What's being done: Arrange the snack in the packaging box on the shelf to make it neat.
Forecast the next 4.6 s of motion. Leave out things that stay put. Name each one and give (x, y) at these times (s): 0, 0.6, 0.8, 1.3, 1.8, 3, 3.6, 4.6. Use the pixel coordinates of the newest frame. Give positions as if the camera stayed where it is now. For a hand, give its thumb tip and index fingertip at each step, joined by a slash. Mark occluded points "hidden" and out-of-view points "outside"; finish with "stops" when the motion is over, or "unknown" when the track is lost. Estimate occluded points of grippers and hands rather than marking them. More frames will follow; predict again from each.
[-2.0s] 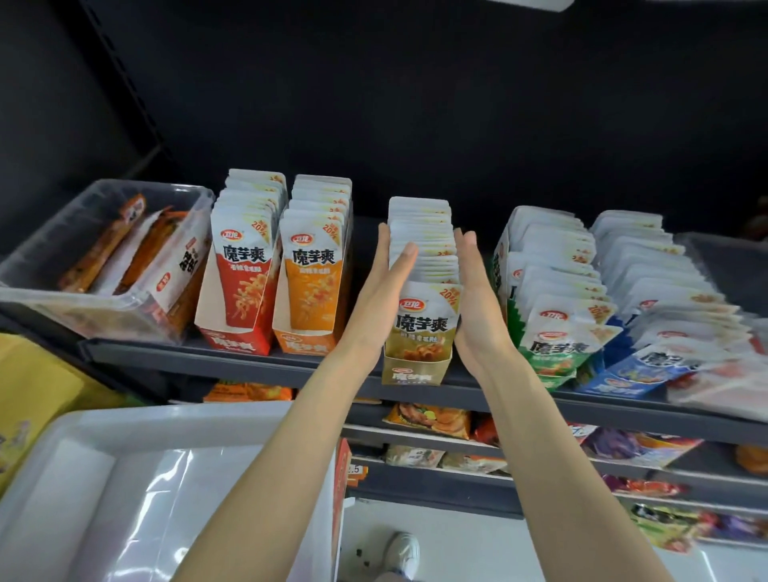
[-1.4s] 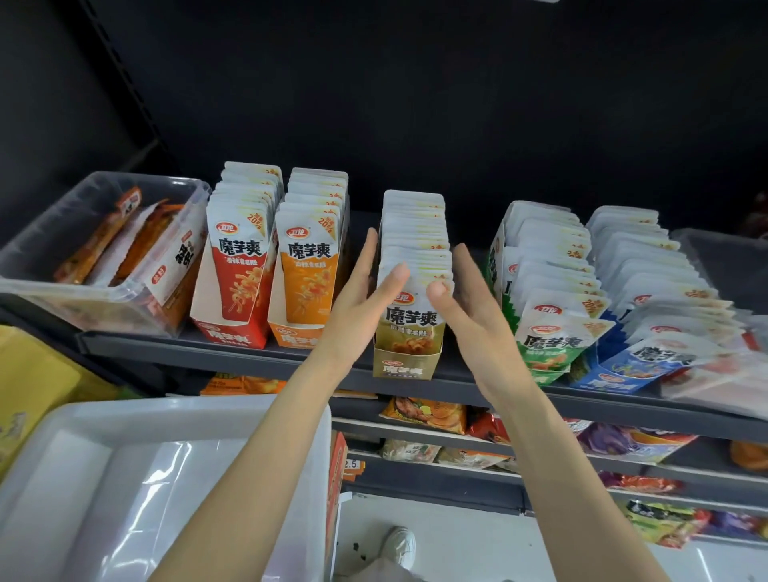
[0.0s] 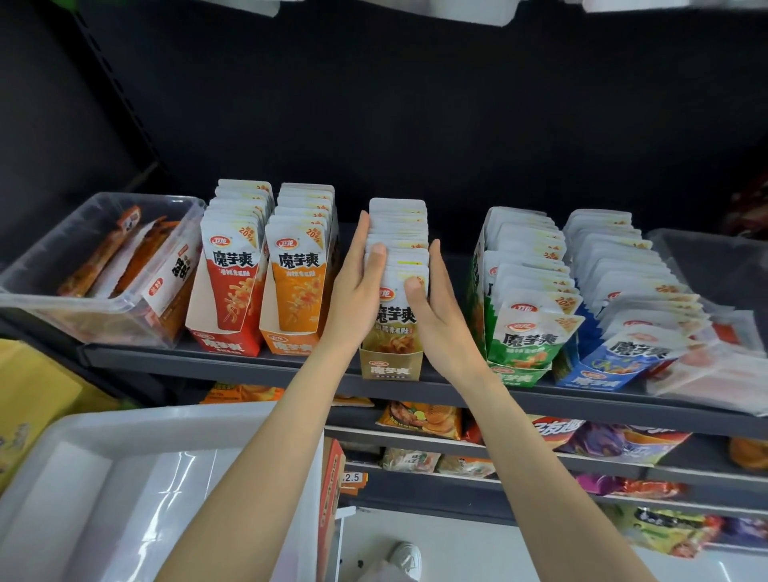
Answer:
olive-gold box of snack packets: (395, 292) (397, 292) (397, 292) (396, 293) (395, 295) (364, 272) stops
left hand: (383, 247)/(367, 213) (417, 276)/(412, 235) (420, 274)/(416, 231) (403, 279)/(375, 233) (393, 294)/(349, 245) (517, 283)/(513, 231) (491, 266)/(490, 243) (498, 214)/(490, 188)
right hand: (403, 276)/(432, 237) (406, 316)/(425, 264) (407, 320)/(427, 266) (402, 327)/(421, 252) (406, 351)/(427, 276) (622, 296)/(600, 273) (533, 237)/(524, 201) (546, 231)/(540, 195)

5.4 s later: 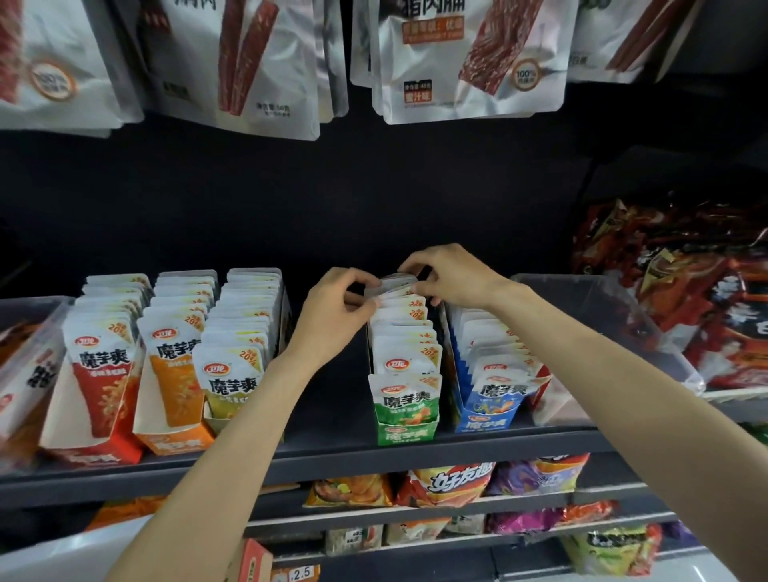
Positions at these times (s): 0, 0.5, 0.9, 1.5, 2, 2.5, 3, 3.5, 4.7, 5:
green box of snack packets: (404, 360) (404, 360) (400, 347) (399, 348) (398, 346) (394, 352) (393, 350) (390, 362) stops
left hand: (376, 298)/(381, 283) (376, 299)/(380, 289) (378, 287)/(381, 284) (352, 304)/(372, 285) (383, 298)/(385, 290) (382, 354)/(360, 311) (382, 322)/(372, 292) (387, 314)/(365, 271) (388, 317)/(384, 277) (389, 318)/(382, 273)
right hand: (411, 285)/(398, 271) (403, 285)/(397, 277) (410, 252)/(406, 251) (417, 293)/(434, 268) (391, 345)/(427, 305) (395, 377)/(441, 309) (387, 340)/(423, 295) (396, 342)/(421, 285) (404, 309)/(406, 273) (411, 329)/(415, 307)

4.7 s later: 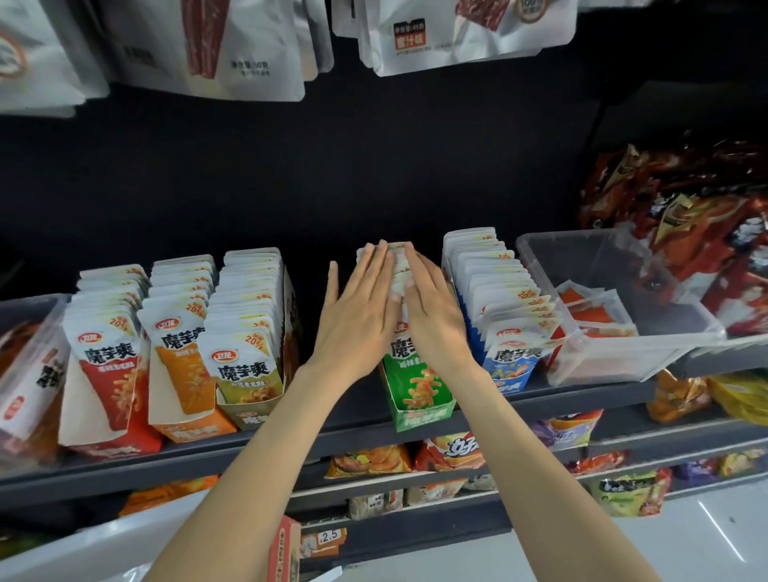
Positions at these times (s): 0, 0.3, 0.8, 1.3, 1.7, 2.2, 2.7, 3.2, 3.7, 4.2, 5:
left hand: (394, 290)/(387, 249) (395, 290)/(385, 244) (422, 287)/(416, 241) (401, 277)/(383, 229) (387, 308)/(355, 263) (392, 309)/(356, 249) (387, 319)/(360, 284) (372, 287)/(344, 252) (374, 272)/(362, 244) (371, 274)/(353, 248) (372, 337)/(350, 305)
right hand: (410, 280)/(409, 242) (419, 300)/(421, 276) (422, 328)/(429, 297) (421, 332)/(433, 292) (406, 319)/(420, 265) (396, 327)/(430, 264) (406, 325)/(414, 280) (402, 311)/(424, 258) (384, 271)/(402, 231) (398, 268)/(424, 227) (408, 351)/(420, 308)

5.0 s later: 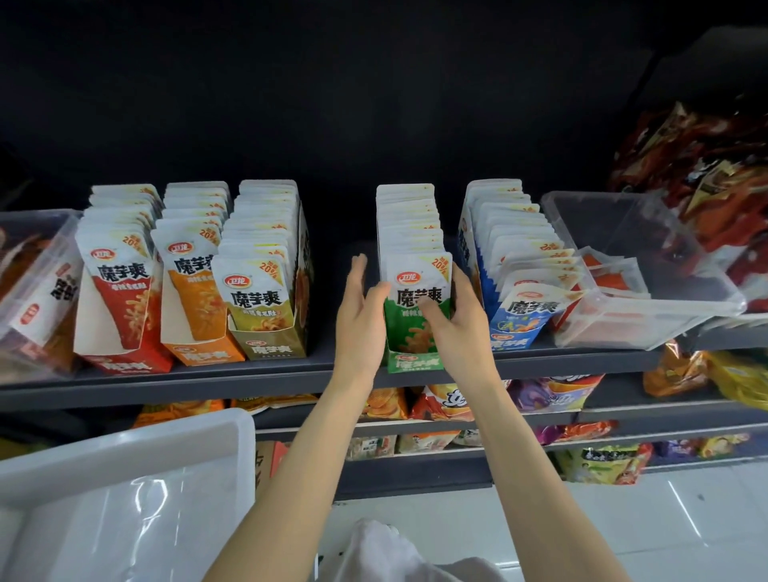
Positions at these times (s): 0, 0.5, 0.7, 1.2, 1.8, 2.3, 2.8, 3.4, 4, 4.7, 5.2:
green box of snack packets: (414, 278) (411, 277) (411, 277) (413, 276) (413, 277) (413, 277) (359, 268) (342, 269) stops
left hand: (387, 277)/(366, 244) (401, 289)/(371, 247) (409, 293)/(376, 249) (405, 292)/(371, 246) (407, 294)/(370, 249) (405, 298)/(375, 248) (346, 343)/(326, 300) (335, 342)/(329, 311) (333, 291)/(325, 243) (342, 273)/(333, 216) (342, 274)/(342, 224)
right hand: (420, 296)/(437, 255) (422, 305)/(441, 261) (411, 312)/(439, 262) (424, 277)/(447, 227) (424, 275)/(448, 231) (429, 316)/(436, 268) (371, 308)/(383, 259) (352, 307)/(369, 251) (342, 292)/(366, 232) (351, 292)/(367, 230) (353, 294)/(377, 234)

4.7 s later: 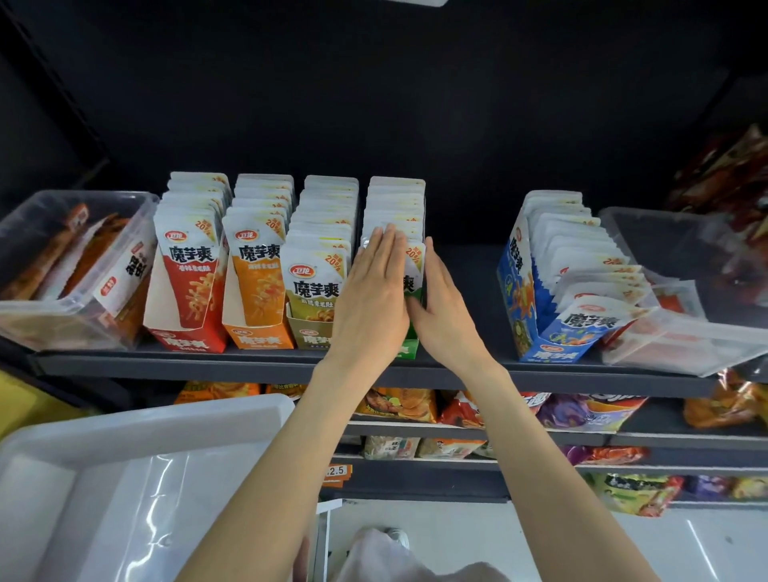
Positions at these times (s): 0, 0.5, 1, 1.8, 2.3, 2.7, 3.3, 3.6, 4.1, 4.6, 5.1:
blue box of snack packets: (566, 278) (566, 278) (566, 278) (566, 278) (567, 279) (566, 280) (566, 273) (562, 274) (564, 275) (581, 266) (572, 265)
left hand: (400, 271)/(398, 215) (399, 273)/(404, 223) (557, 263)/(544, 211) (536, 223)/(536, 196) (553, 233)/(539, 204) (551, 232)/(543, 211) (553, 231)/(553, 222) (539, 238)/(546, 214) (544, 225)/(536, 228) (551, 217)/(521, 201) (592, 242)/(537, 201)
right hand: (405, 290)/(425, 231) (406, 293)/(435, 237) (639, 266)/(618, 238) (578, 203)/(557, 182) (578, 206)/(558, 194) (578, 196)/(571, 197) (578, 199)/(569, 194) (570, 193)/(557, 187) (576, 193)/(573, 198) (634, 183)/(623, 168) (610, 216)/(610, 195)

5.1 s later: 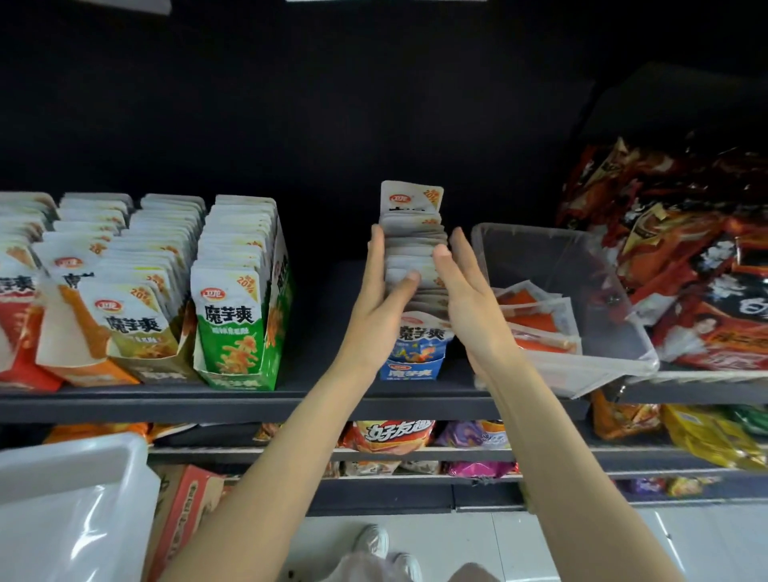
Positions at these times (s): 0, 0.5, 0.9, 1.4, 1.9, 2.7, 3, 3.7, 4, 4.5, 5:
blue box of snack packets: (414, 292) (411, 291) (414, 290) (417, 291) (416, 296) (415, 290) (414, 287) (397, 312) (396, 308) stops
left hand: (423, 269)/(381, 222) (410, 275)/(378, 228) (411, 262)/(395, 209) (388, 223)/(389, 199) (376, 226)/(382, 207) (395, 224)/(388, 192) (399, 228)/(386, 189) (374, 234)/(365, 200) (347, 259)/(334, 223) (395, 283)/(357, 241) (394, 294)/(355, 251)
right hand: (436, 242)/(456, 216) (416, 264)/(447, 220) (437, 188)/(427, 163) (428, 187)/(418, 188) (424, 198)/(412, 194) (407, 231)/(416, 203) (404, 240)/(408, 208) (383, 244)/(397, 207) (415, 229)/(428, 196) (406, 307)/(419, 257) (394, 333)/(423, 272)

